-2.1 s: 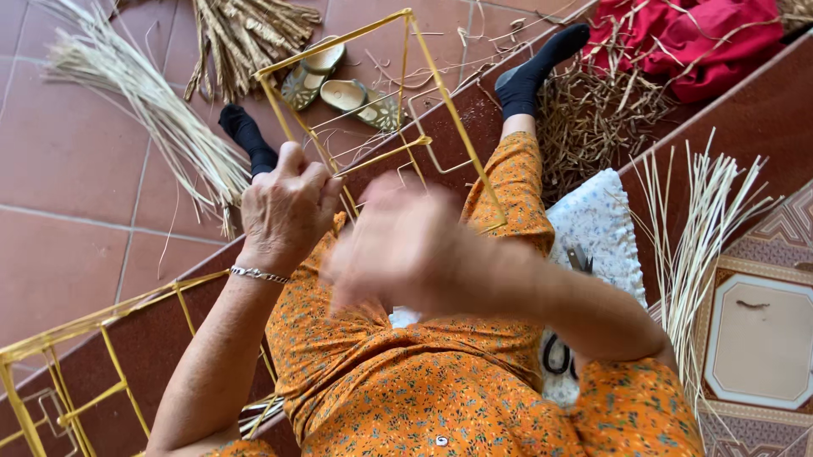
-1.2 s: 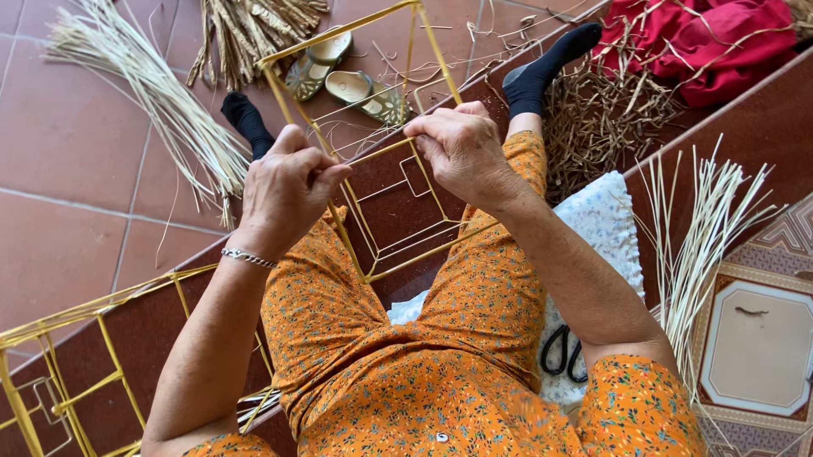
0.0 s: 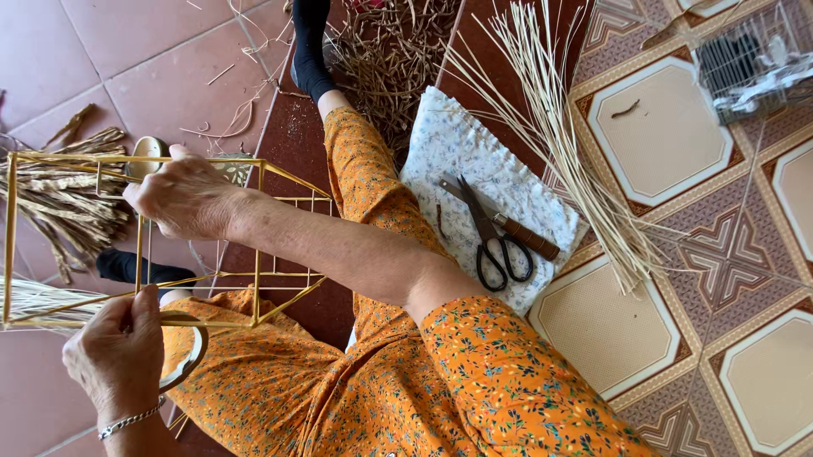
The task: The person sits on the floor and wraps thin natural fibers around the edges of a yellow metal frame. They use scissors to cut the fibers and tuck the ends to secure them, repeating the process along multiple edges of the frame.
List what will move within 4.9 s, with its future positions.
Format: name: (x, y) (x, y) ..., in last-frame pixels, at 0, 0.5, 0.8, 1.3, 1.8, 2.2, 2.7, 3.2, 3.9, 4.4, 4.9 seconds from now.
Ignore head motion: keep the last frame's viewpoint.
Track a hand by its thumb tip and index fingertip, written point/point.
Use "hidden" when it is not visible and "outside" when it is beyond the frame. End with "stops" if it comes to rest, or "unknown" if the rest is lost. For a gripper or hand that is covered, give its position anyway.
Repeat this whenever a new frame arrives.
yellow metal wire frame: (165, 241) (164, 242) (167, 238) (165, 237) (185, 238) (187, 241) (198, 237) (199, 248) (179, 223) (147, 222) (140, 233)
roll of yellow tape: (180, 349) (166, 349) (168, 339) (181, 321) (179, 315) (183, 316) (184, 311) (179, 326) (141, 301) (158, 311) (173, 320)
large black scissors: (489, 235) (489, 235) (489, 235) (489, 235) (489, 235) (489, 235) (489, 235) (490, 244) (400, 261) outside outside
bundle of thin pale fibers: (568, 159) (568, 159) (568, 159) (568, 159) (622, 127) (578, 150) (542, 161) stops
left hand: (147, 299)/(143, 311) (128, 290)/(132, 302) (131, 291)/(137, 298) (139, 295)/(156, 294) (136, 294)/(150, 291) (137, 292)/(153, 291) (141, 298)/(140, 283) (148, 306)/(148, 310) (117, 292)/(76, 284) (147, 316)/(138, 298) (154, 312)/(157, 304)
right hand: (159, 201)/(154, 201) (113, 202)/(124, 206) (94, 198)/(88, 176) (545, 164)/(598, 136) (610, 167)/(619, 168) (582, 178)/(589, 181) (545, 198)/(553, 200) (507, 278)/(510, 250) (439, 261)/(428, 232) (307, 346)/(287, 289) (262, 368)/(283, 318)

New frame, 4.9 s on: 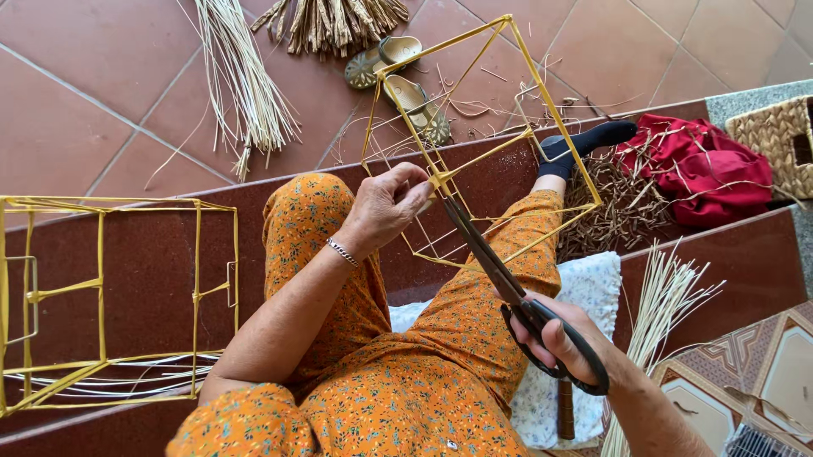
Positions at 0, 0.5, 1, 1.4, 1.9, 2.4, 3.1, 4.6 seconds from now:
yellow metal wire frame: (476, 142) (472, 150) (472, 151) (474, 145) (492, 140) (495, 138) (492, 122) (445, 133)
roll of yellow tape: (429, 203) (419, 214) (428, 222) (426, 223) (469, 254) (472, 210) (476, 136) (447, 242)
large black scissors: (518, 300) (517, 291) (497, 258) (495, 255) (654, 263) (586, 369) (575, 354) (575, 354)
left hand: (430, 187)/(428, 182) (429, 190)/(429, 190) (437, 196)/(437, 199) (434, 200)/(434, 201) (471, 287)/(467, 280) (488, 225)/(483, 226) (489, 97)/(486, 99) (460, 231)/(461, 228)
right hand: (558, 330)/(499, 291) (549, 307)/(518, 306) (522, 267)/(491, 268) (501, 272)/(487, 258) (632, 288)/(630, 264) (569, 374)/(596, 372) (480, 228)/(501, 210) (505, 225)/(505, 214)

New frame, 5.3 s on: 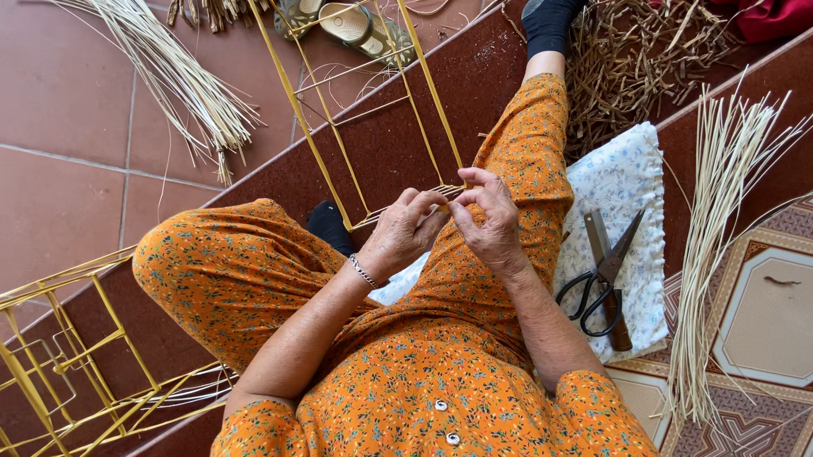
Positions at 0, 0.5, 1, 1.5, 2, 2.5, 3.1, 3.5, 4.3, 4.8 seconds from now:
yellow metal wire frame: (362, 95) (366, 98) (363, 94) (365, 92) (368, 104) (368, 106) (354, 76) (346, 64) stops
roll of yellow tape: (423, 210) (439, 207) (435, 207) (409, 230) (346, 251) (338, 241) (330, 229) (325, 222) (326, 220) hidden
left hand: (447, 217)/(441, 197) (447, 209)/(442, 205) (444, 205)/(443, 211) (415, 223)/(416, 221) (359, 241)/(358, 245) (353, 224)/(327, 239) (379, 203)/(372, 206) (384, 200)/(377, 205) (386, 201)/(384, 197) (391, 201)/(383, 199)
right hand: (454, 205)/(458, 202) (468, 193)/(472, 194) (467, 185)/(471, 183) (464, 180)/(456, 182) (463, 180)/(457, 181) (460, 181)/(455, 183) (479, 136)/(487, 132) (438, 164)/(434, 171) (452, 147)/(439, 147) (411, 176)/(408, 173)

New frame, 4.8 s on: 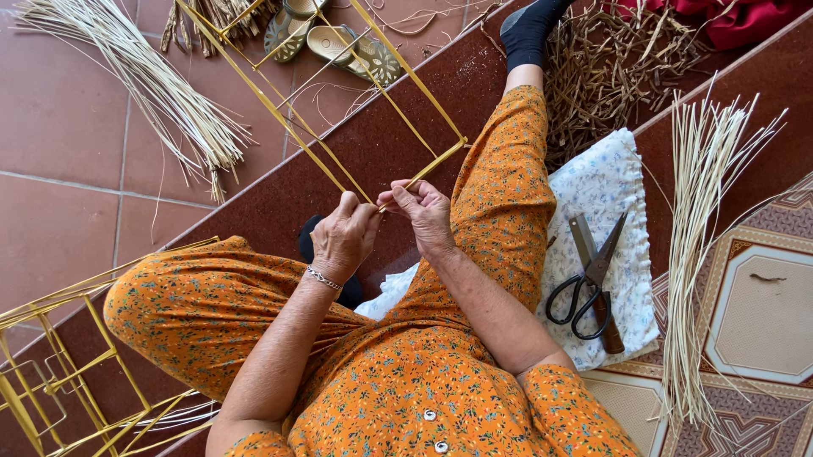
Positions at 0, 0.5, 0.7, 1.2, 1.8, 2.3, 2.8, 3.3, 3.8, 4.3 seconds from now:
left hand: (379, 214)/(371, 212) (372, 212)/(373, 204) (378, 213)/(376, 207) (379, 214)/(370, 218) (379, 213)/(370, 217) (381, 215)/(370, 216) (369, 210)/(368, 206) (368, 222)/(366, 203) (265, 117)/(274, 105) (270, 99)/(276, 90)
right hand: (398, 188)/(395, 185) (411, 177)/(408, 166) (423, 170)/(417, 159) (456, 154)/(457, 158) (451, 137)/(448, 146) (444, 131)/(437, 113) (432, 148)/(445, 138) (371, 210)/(368, 201) (358, 216)/(363, 215) (359, 219)/(364, 218)

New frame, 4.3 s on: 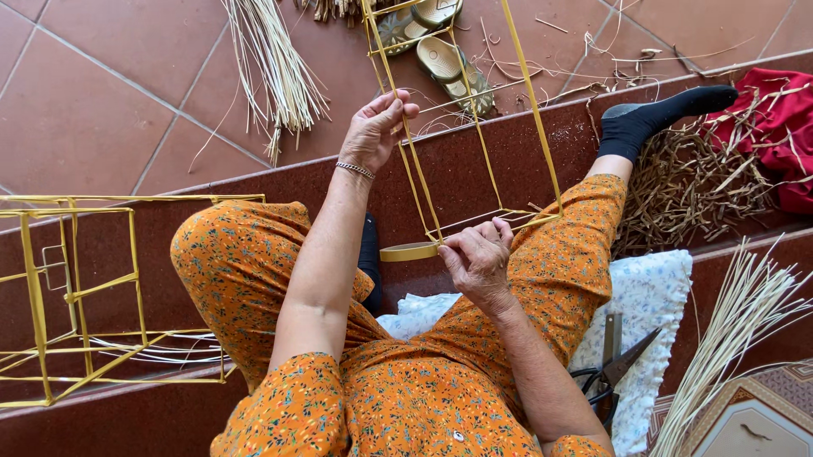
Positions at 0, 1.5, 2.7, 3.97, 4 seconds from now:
yellow metal wire frame: (460, 112) (458, 118) (459, 119) (501, 128) (508, 128)
roll of yellow tape: (409, 251) (413, 248) (415, 247) (451, 243) (454, 241)
left hand: (399, 100)/(405, 93) (407, 123)/(408, 120) (430, 170)/(427, 179) (449, 245)/(456, 226) (452, 244)/(460, 225)
right hand: (439, 247)/(446, 249) (442, 246)/(453, 249) (444, 245)/(455, 247) (478, 226)/(484, 218) (481, 224)/(488, 216)

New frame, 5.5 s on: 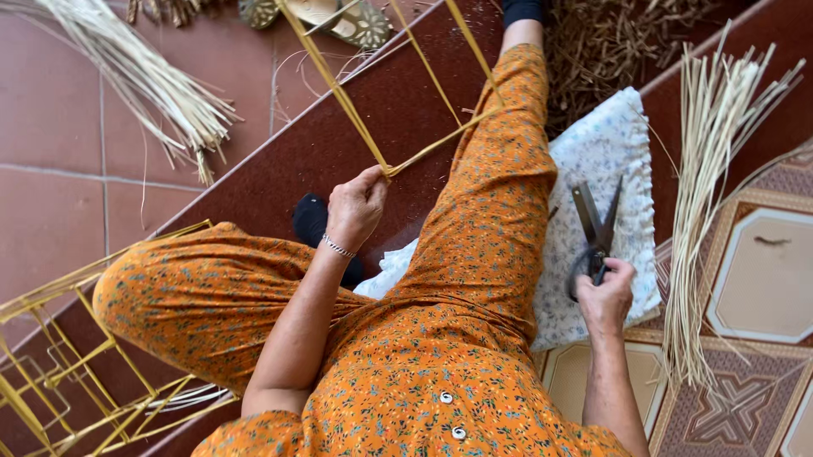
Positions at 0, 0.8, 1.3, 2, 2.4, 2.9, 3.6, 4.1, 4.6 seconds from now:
yellow metal wire frame: (391, 61) (388, 62) (386, 62) (384, 58) (348, 42) (352, 54) (351, 32) (379, 22) (375, 18)
roll of yellow tape: hidden (383, 199) (385, 205) (400, 190) (367, 131) (303, 56) (234, 46) (329, 223) (419, 206)
large black scissors: (597, 249) (439, 257) (423, 240) (583, 229) (596, 273) (609, 278) stops
left hand: (387, 176)/(385, 167) (380, 184)/(382, 183) (383, 187)/(385, 185) (401, 189)/(398, 188) (356, 99)/(355, 100) outside outside (302, 185)/(310, 170) (416, 220)/(424, 196)
right hand: (585, 275)/(611, 261) (469, 280)/(442, 252) (440, 254)/(425, 236) (560, 246)/(581, 229) (576, 287)/(609, 272) (508, 169)/(527, 123) (504, 100)/(476, 108) (507, 121)/(509, 99) (438, 199)/(438, 188)

